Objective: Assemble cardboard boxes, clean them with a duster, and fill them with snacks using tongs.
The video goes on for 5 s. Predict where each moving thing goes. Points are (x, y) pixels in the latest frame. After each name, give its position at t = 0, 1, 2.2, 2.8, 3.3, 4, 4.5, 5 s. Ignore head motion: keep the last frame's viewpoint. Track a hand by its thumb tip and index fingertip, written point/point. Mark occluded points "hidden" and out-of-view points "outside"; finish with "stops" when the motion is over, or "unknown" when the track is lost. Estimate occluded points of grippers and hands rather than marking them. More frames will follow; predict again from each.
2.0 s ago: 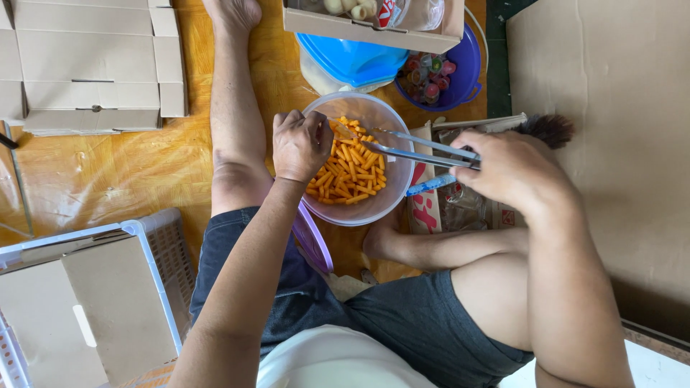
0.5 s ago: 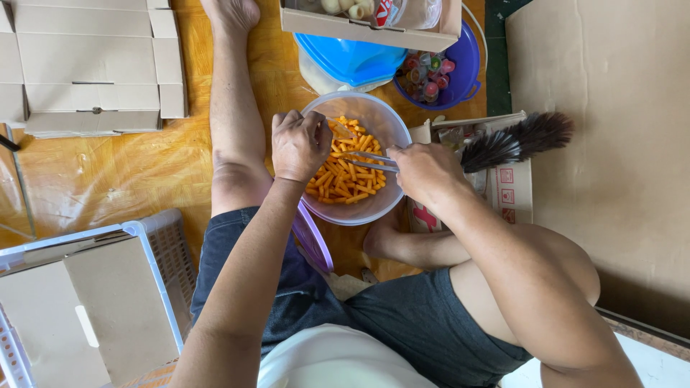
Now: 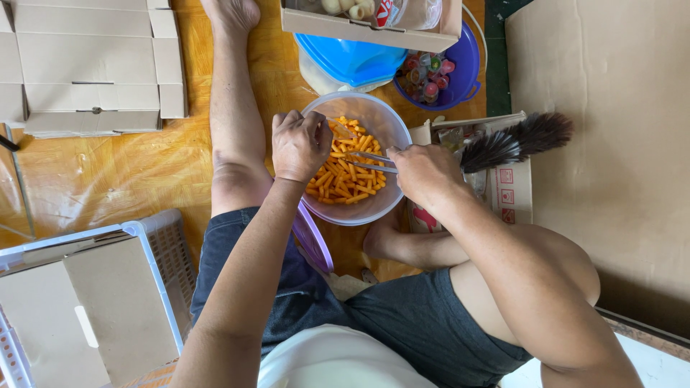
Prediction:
metal tongs: (373, 161) (421, 147) (388, 163) (404, 156) (433, 151) (422, 144) (377, 147) (422, 153)
right hand: (402, 176)/(394, 158) (460, 174)/(453, 148) (411, 175)/(413, 155) (428, 167)/(426, 150) (483, 176)/(474, 162) (464, 171)/(461, 146) (407, 165)/(401, 142) (456, 174)/(455, 155)

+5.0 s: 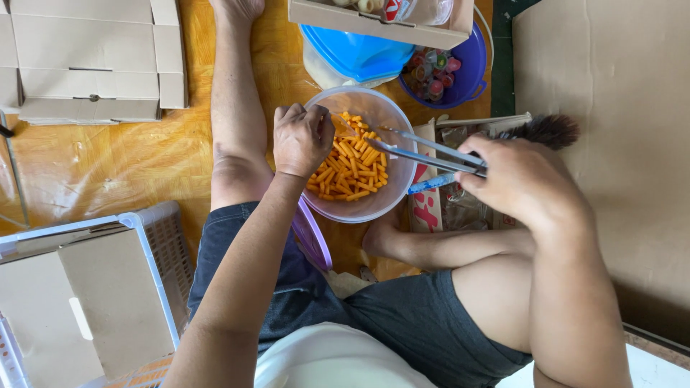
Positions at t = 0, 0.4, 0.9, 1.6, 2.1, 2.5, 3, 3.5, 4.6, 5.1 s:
metal tongs: (429, 152) (389, 163) (382, 164) (413, 168) (418, 154) (416, 154) (415, 159) (381, 155) (412, 148) (433, 144)
right hand: (464, 175)/(462, 154) (409, 175)/(409, 156) (399, 177)/(403, 157) (449, 185)/(447, 172) (459, 179)/(454, 157) (457, 181)/(452, 154) (443, 176)/(440, 154) (405, 169)/(400, 148) (451, 175)/(446, 150) (476, 175)/(473, 148)

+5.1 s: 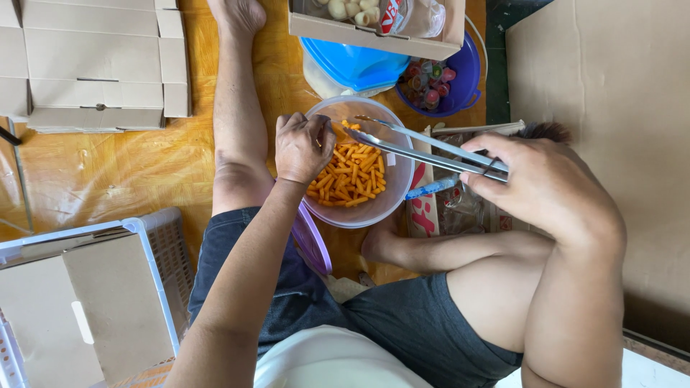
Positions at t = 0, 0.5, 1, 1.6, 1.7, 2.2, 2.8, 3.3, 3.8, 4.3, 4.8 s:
metal tongs: (429, 150) outside outside outside outside outside outside outside outside outside outside
clear zip bag for orange snack sticks: (342, 134) (342, 124) (378, 121) (396, 107) (393, 114) (421, 70) (437, 67) (458, 53) (465, 47) (412, 102) outside
round purple lid: (313, 242) (313, 242) (313, 242) (313, 242) (313, 242) (313, 242) (345, 259) (347, 177) (353, 164) stops
left hand: (326, 123)/(325, 128) (321, 98)/(323, 116) (333, 60)/(342, 104) (353, 89)/(359, 98) (346, 88)/(352, 99) (335, 193)/(353, 181) (332, 241)/(335, 235) (293, 144)/(283, 162) (304, 130)/(289, 149) (381, 114)/(361, 67) outside
right hand: (470, 179)/(467, 154) (441, 95)/(442, 76) (397, 91)/(412, 75) (425, 59)/(439, 46) (422, 67)/(436, 47) (465, 46)/(480, 35) (485, 35)/(499, 26) (508, 26)/(535, 21) (514, 16)/(544, 10) (439, 69)/(447, 60) (500, 34)/(505, 33)

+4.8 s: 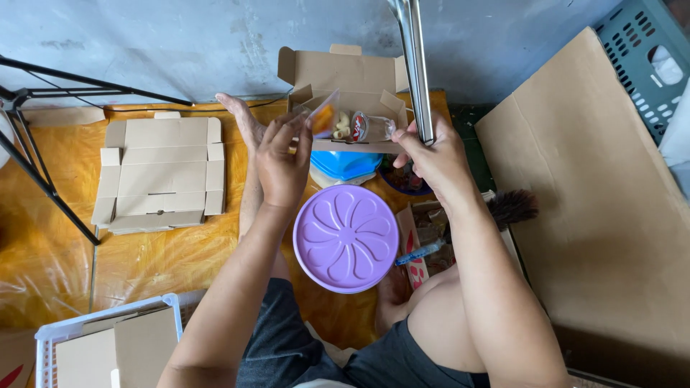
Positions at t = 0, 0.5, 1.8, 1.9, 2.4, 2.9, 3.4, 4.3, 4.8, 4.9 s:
metal tongs: (416, 65) (412, 61) (521, 252) (511, 289) (472, 313) hidden hidden hidden hidden hidden
left hand: (308, 119)/(308, 118) (350, 137)/(342, 137) (261, 261)/(247, 243) (263, 263)/(243, 242) (272, 262)/(245, 239) (270, 259)/(243, 256) (264, 202)/(258, 205) (271, 96)/(273, 110) (259, 208)/(246, 191) (258, 207)/(245, 192)
right hand: (401, 134)/(405, 133) (402, 137)/(408, 137) (516, 269)/(500, 268) (498, 301)/(491, 306) (464, 320)/(469, 323) (456, 305)/(464, 323) (450, 137)/(445, 131) (430, 107)/(431, 110) (414, 175)/(416, 173) (408, 181)/(409, 173)

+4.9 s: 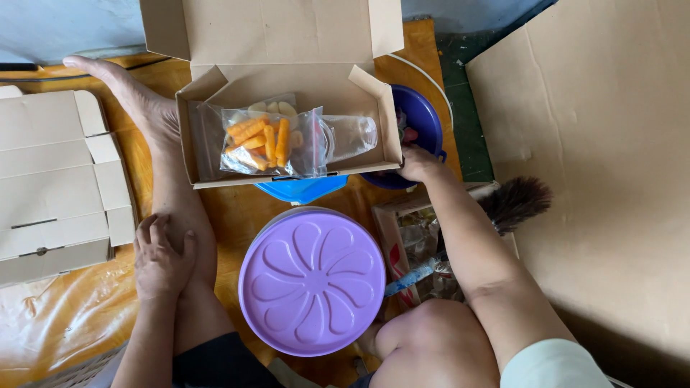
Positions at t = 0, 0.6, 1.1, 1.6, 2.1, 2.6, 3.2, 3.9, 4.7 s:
handful of small jelly cups: hidden hidden hidden (393, 82) hidden hidden (353, 103) (353, 103) (345, 102)
left hand: (191, 236)/(166, 218) (192, 235)/(167, 218) (192, 235)/(168, 219) (148, 145)/(154, 137) (128, 14)/(142, 50) (163, 30)/(129, 40) (165, 47)/(157, 38) (108, 52)/(90, 29) (69, 58)/(70, 36)
right hand: (389, 167)/(390, 152) (382, 166)/(392, 153) (390, 158)/(396, 151) (371, 83)/(364, 65) (351, 103)/(337, 98) (348, 86)/(337, 81) (410, 58)/(413, 60) (379, 80)/(388, 72) (397, 88)/(390, 85)

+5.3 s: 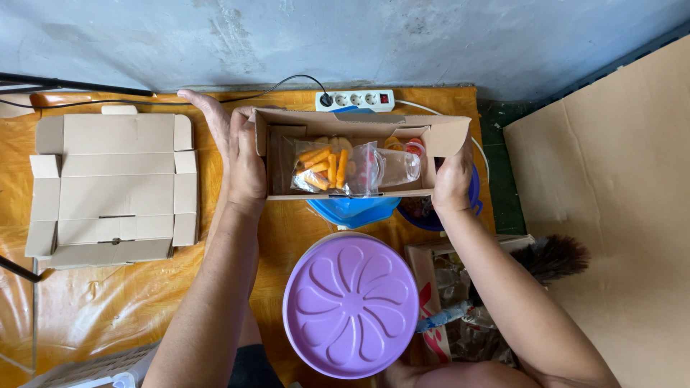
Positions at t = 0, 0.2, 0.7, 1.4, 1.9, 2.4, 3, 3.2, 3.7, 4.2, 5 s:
clear zip bag for orange snack sticks: (328, 167) (329, 166) (330, 169) (328, 168) hidden hidden hidden hidden hidden hidden (296, 303)
cardboard snack box with hinged lid: (354, 154) (354, 153) (353, 152) (351, 160) (353, 158) (350, 157) (333, 209) (336, 239) (335, 322) (327, 322) (329, 317)
left hand: (242, 102)/(256, 99) (250, 115)/(261, 115) (244, 92)/(181, 83) (257, 119)/(211, 88) (268, 141)/(274, 126) (273, 137)/(264, 124) (320, 273)/(311, 228) (315, 295)/(309, 251) (310, 363)/(310, 303) outside/(309, 330) (318, 365)/(308, 313)
right hand: (459, 138)/(454, 116) (459, 137)/(455, 114) (454, 129)/(451, 108) (465, 126)/(434, 120) (438, 142)/(433, 118) (421, 127)/(418, 132) (414, 216)/(432, 196) (436, 286)/(444, 249) outside/(362, 322) outside/(347, 308) outside/(338, 308)

